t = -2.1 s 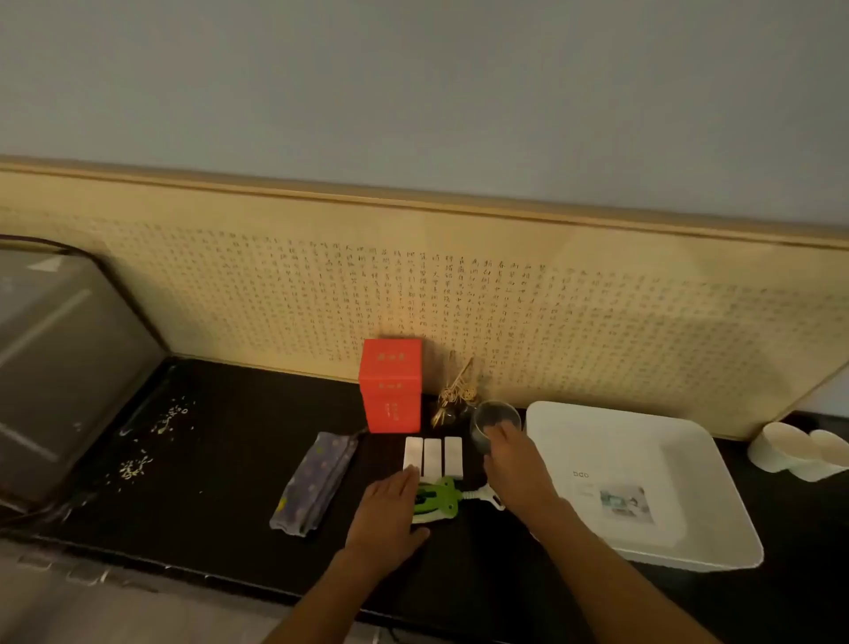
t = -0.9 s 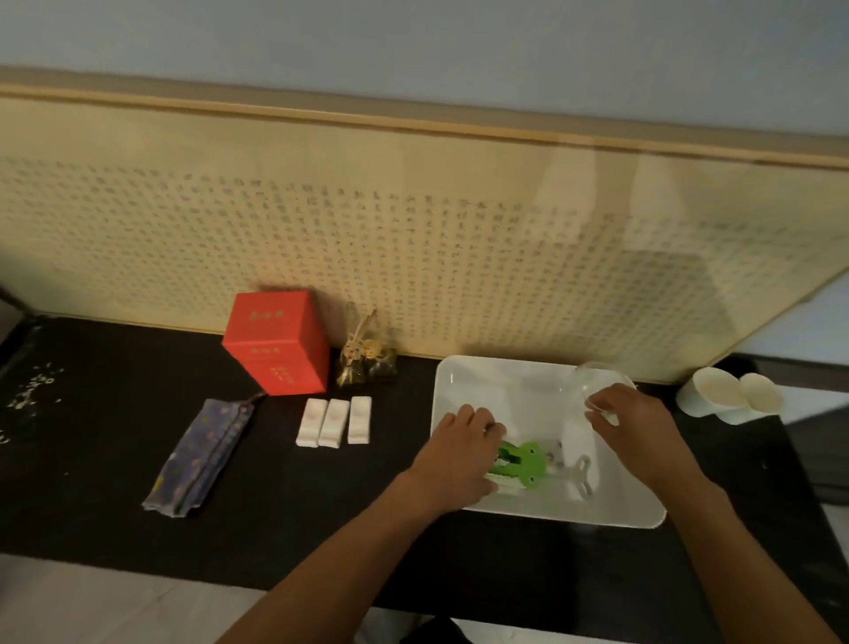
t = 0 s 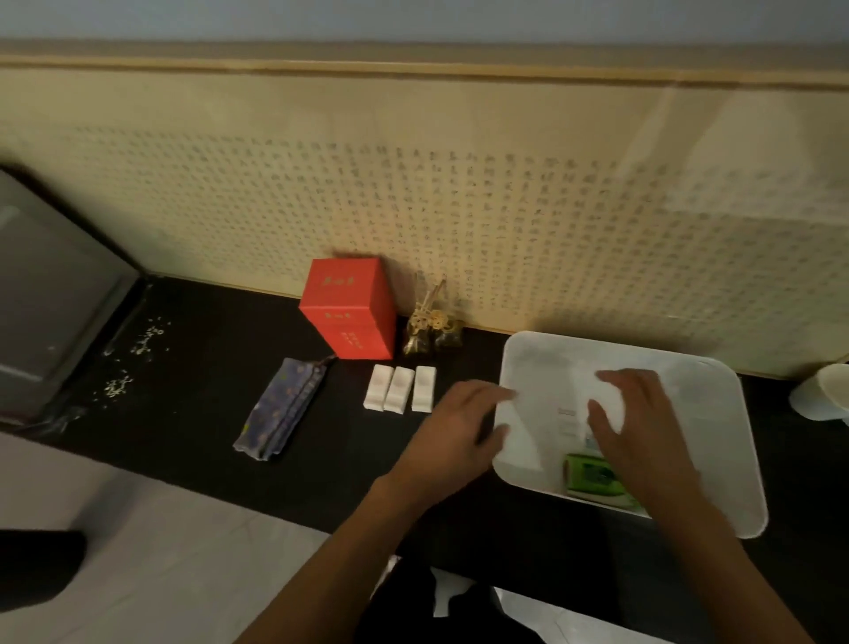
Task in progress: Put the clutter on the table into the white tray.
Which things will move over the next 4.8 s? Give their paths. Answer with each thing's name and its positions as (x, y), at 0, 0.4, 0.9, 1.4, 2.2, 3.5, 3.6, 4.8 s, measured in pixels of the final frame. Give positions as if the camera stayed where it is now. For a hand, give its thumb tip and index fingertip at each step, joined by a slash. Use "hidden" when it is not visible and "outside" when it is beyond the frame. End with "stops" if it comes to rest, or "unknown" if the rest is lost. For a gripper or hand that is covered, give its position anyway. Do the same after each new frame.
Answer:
small white box: (378, 388) (378, 388) (391, 402) (391, 395) (578, 418) (590, 425) stops
small white box: (399, 390) (399, 390) (407, 399) (414, 392) (587, 418) (615, 432) stops
small white box: (423, 389) (423, 389) (421, 403) (450, 389) (620, 421) (636, 439) stops
small diffuser bottle with twine and reeds: (419, 332) (419, 332) (419, 332) (419, 332) (419, 332) (431, 328) (433, 334) (575, 380)
small diffuser bottle with rattan ball: (447, 329) (447, 329) (447, 329) (447, 329) (447, 329) (446, 329) (448, 337) (607, 380)
left hand: (504, 425)/(513, 387) (377, 423)/(396, 362) (400, 431)/(406, 373) (412, 425)/(408, 362) (581, 444)/(573, 395) (432, 347)/(418, 308) (427, 350)/(425, 323) (562, 375)/(570, 362)
right hand: (593, 403)/(600, 378) (416, 408)/(412, 353) (419, 423)/(411, 372) (442, 411)/(444, 352) (615, 444)/(603, 419) (442, 348)/(441, 318) (445, 345)/(447, 326) (617, 391)/(615, 377)

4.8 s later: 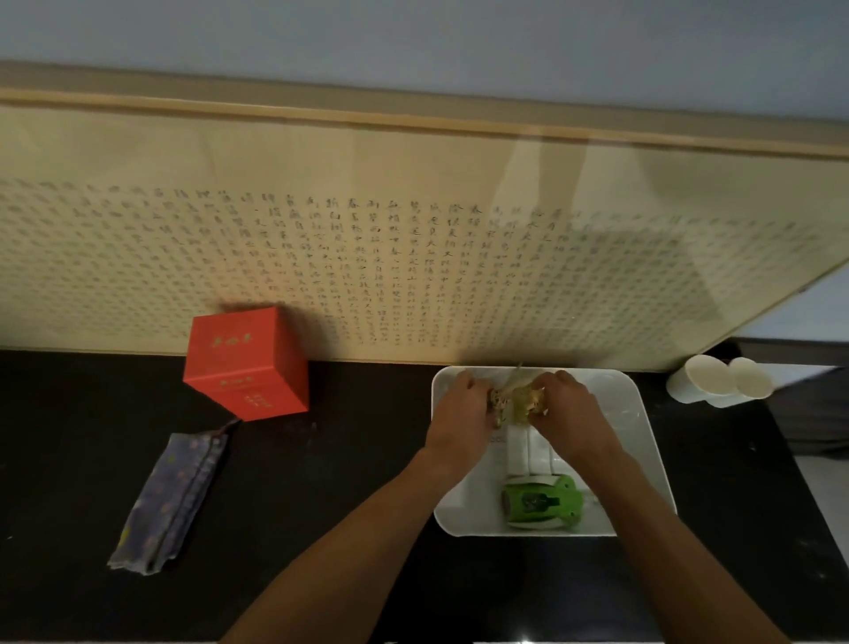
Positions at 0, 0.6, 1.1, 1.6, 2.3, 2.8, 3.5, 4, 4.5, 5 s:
small diffuser bottle with twine and reeds: (499, 405) (515, 404) (508, 402) (526, 405) (515, 406) (515, 406) hidden hidden hidden hidden
small diffuser bottle with rattan ball: (528, 402) (549, 407) (549, 407) (549, 407) (549, 407) (549, 407) (549, 407) (549, 407) (549, 407) hidden
red tea box: (248, 363) (248, 363) (248, 363) (248, 363) (248, 363) (249, 372) (477, 382) (483, 428) (491, 431) (491, 431)
left hand: (487, 403)/(492, 388) (508, 401)/(511, 387) (500, 401)/(495, 378) (520, 405)/(521, 385) (343, 417)/(341, 391) (212, 504)/(212, 480) (289, 503)/(295, 484) (330, 518)/(335, 501) (329, 566)/(335, 555) outside
right hand: (538, 411)/(534, 397) (553, 429)/(566, 400) (504, 457)/(512, 421) (515, 463)/(511, 443) (361, 411)/(368, 362) (258, 412)/(250, 328) (476, 460)/(492, 363) (492, 488)/(503, 396) (505, 483)/(523, 395) outside/(164, 602)

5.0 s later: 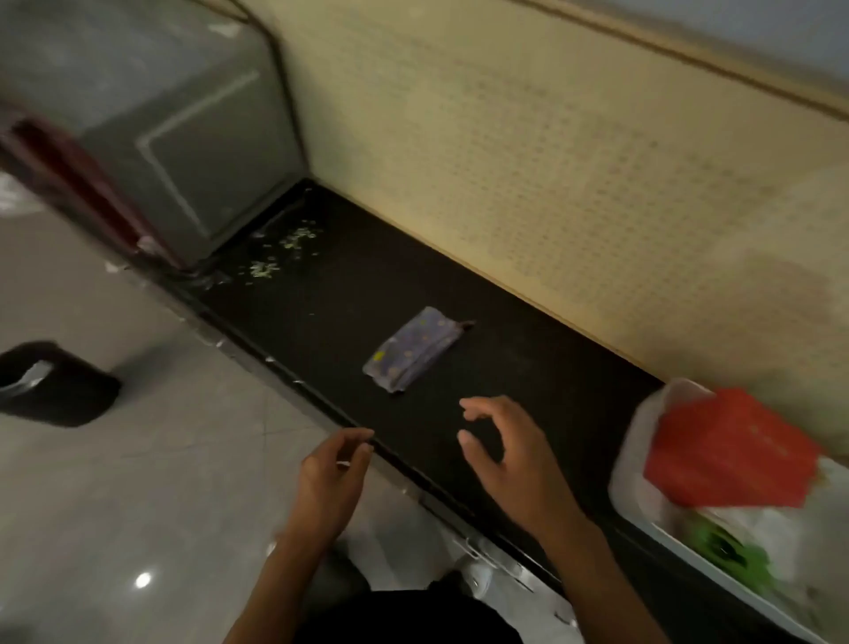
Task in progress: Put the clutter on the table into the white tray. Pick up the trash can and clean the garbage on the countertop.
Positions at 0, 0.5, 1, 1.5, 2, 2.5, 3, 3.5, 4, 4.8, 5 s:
black trash can: (53, 385) (53, 385) (53, 385) (53, 385) (75, 396) (64, 399) (63, 377) (129, 379) (177, 396) (217, 386) (216, 387)
purple dotted cloth: (414, 349) (414, 349) (414, 349) (414, 349) (414, 349) (414, 349) (414, 349) (414, 349) (414, 349) (410, 324) (361, 282)
left hand: (366, 449)/(375, 437) outside outside outside outside outside outside outside (33, 376)/(47, 355) (100, 353)/(108, 334) (101, 362)/(110, 340)
right hand: (462, 435)/(459, 404) (24, 407)/(14, 393) outside outside (21, 361)/(20, 360) outside outside (33, 281)/(38, 270) (312, 320)/(340, 305) (382, 321)/(412, 325) (351, 278)/(368, 265)

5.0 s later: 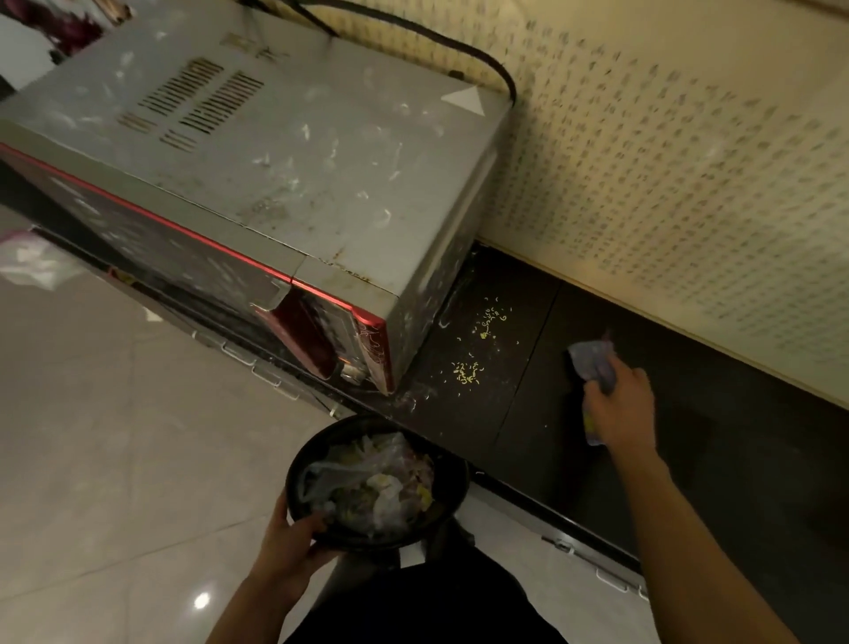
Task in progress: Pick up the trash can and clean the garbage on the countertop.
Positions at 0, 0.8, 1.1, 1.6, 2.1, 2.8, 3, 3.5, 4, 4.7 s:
purple dotted cloth: (593, 378) (489, 299) (475, 346) (498, 330) (458, 371) (409, 432) (460, 405) (572, 414) (418, 442) (417, 429)
left hand: (330, 527)/(312, 485) (353, 547)/(325, 510) (353, 540)/(322, 500) (339, 540)/(308, 501) (338, 541)/(309, 497) (331, 524)/(298, 486) (328, 524)/(298, 484) stops
right hand: (594, 382)/(604, 359) (498, 301)/(485, 273) (485, 346)/(464, 323) (503, 330)/(493, 307) (455, 371)/(445, 349) (404, 429)/(396, 399) (462, 407)/(457, 375) (579, 414)/(583, 391) (415, 445)/(411, 415) (413, 434)/(412, 411)

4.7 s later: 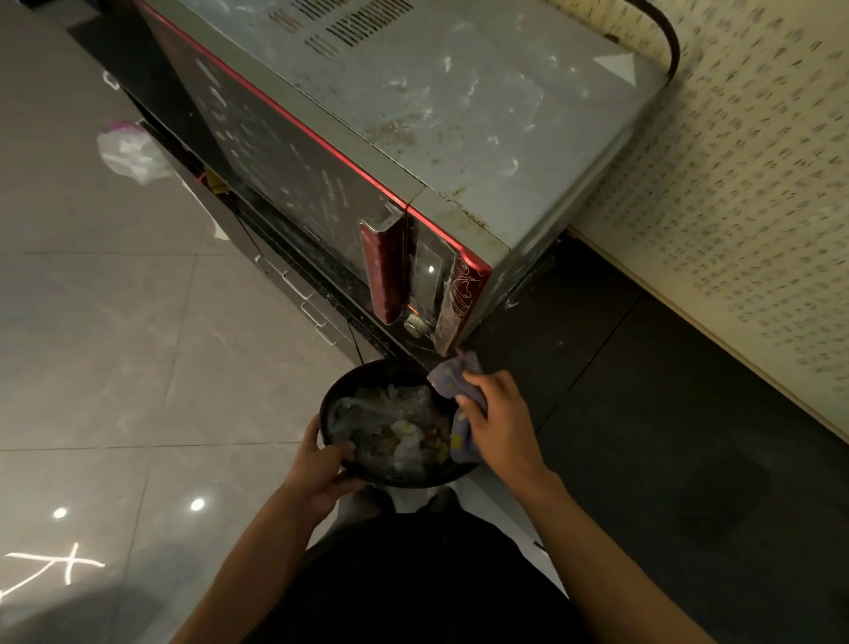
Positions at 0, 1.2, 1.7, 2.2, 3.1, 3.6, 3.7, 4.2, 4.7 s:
black trash can: (398, 424) (401, 424) (408, 423) (408, 424) (410, 428) (411, 430) (411, 430) (410, 433) (344, 432)
purple dotted cloth: (458, 398) (448, 406) (579, 263) (550, 288) (527, 338) (445, 390) (440, 405) (466, 370) (375, 417)
left hand: (358, 457)/(340, 412) (364, 455)/(347, 412) (370, 456)/(349, 411) (374, 459)/(352, 415) (377, 466)/(353, 422) (380, 467)/(356, 423) (380, 467)/(355, 423) (380, 477)/(349, 432) (311, 484)/(293, 441)
right hand: (460, 400)/(463, 378) (456, 408)/(451, 382) (597, 254)/(604, 234) (565, 251)/(562, 244) (533, 325)/(544, 298) (452, 403)/(443, 377) (451, 413)/(440, 386) (474, 378)/(473, 352) (372, 401)/(368, 370)

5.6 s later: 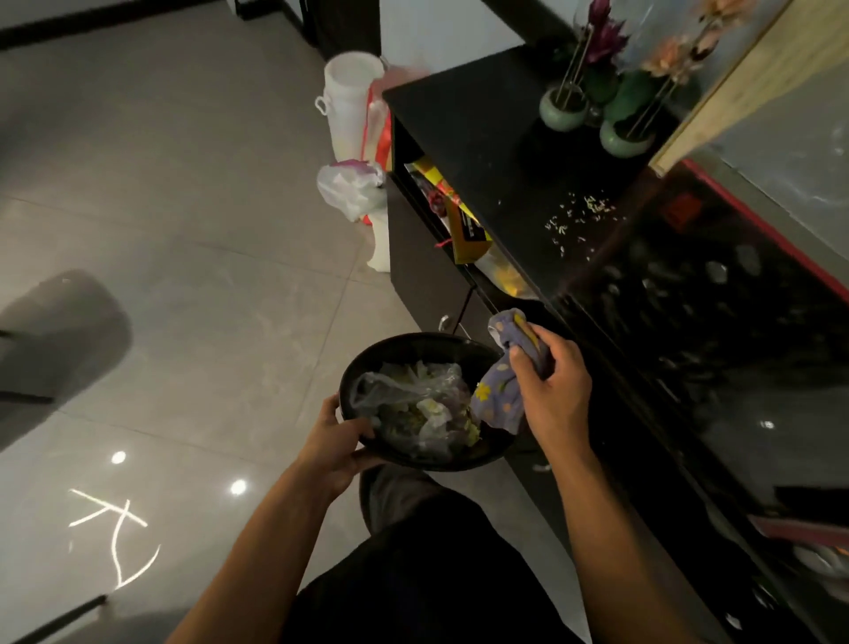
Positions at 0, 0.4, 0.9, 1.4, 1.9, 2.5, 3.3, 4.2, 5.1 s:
black trash can: (427, 401) (412, 293) (416, 224) (423, 234) (447, 268) (471, 313) (491, 320) (481, 305) (478, 299)
purple dotted cloth: (505, 372) (484, 223) (490, 157) (493, 156) (493, 156) (504, 151) (569, 177) (597, 221) (651, 209)
left hand: (376, 437)/(361, 397) (353, 295)/(353, 268) (369, 203)/(388, 191) (382, 200)/(408, 198) (404, 232)/(433, 233) (472, 151)/(494, 164) (571, 146)/(594, 149) (600, 190)/(620, 203) (652, 176)/(661, 193)
right hand: (515, 350)/(525, 325) (494, 193)/(518, 178) (492, 137)/(529, 129) (436, 274)/(462, 315) (422, 291)/(442, 315) (461, 339)/(490, 357) (475, 344)/(508, 369) (459, 320)/(484, 351) (468, 321)/(495, 352)

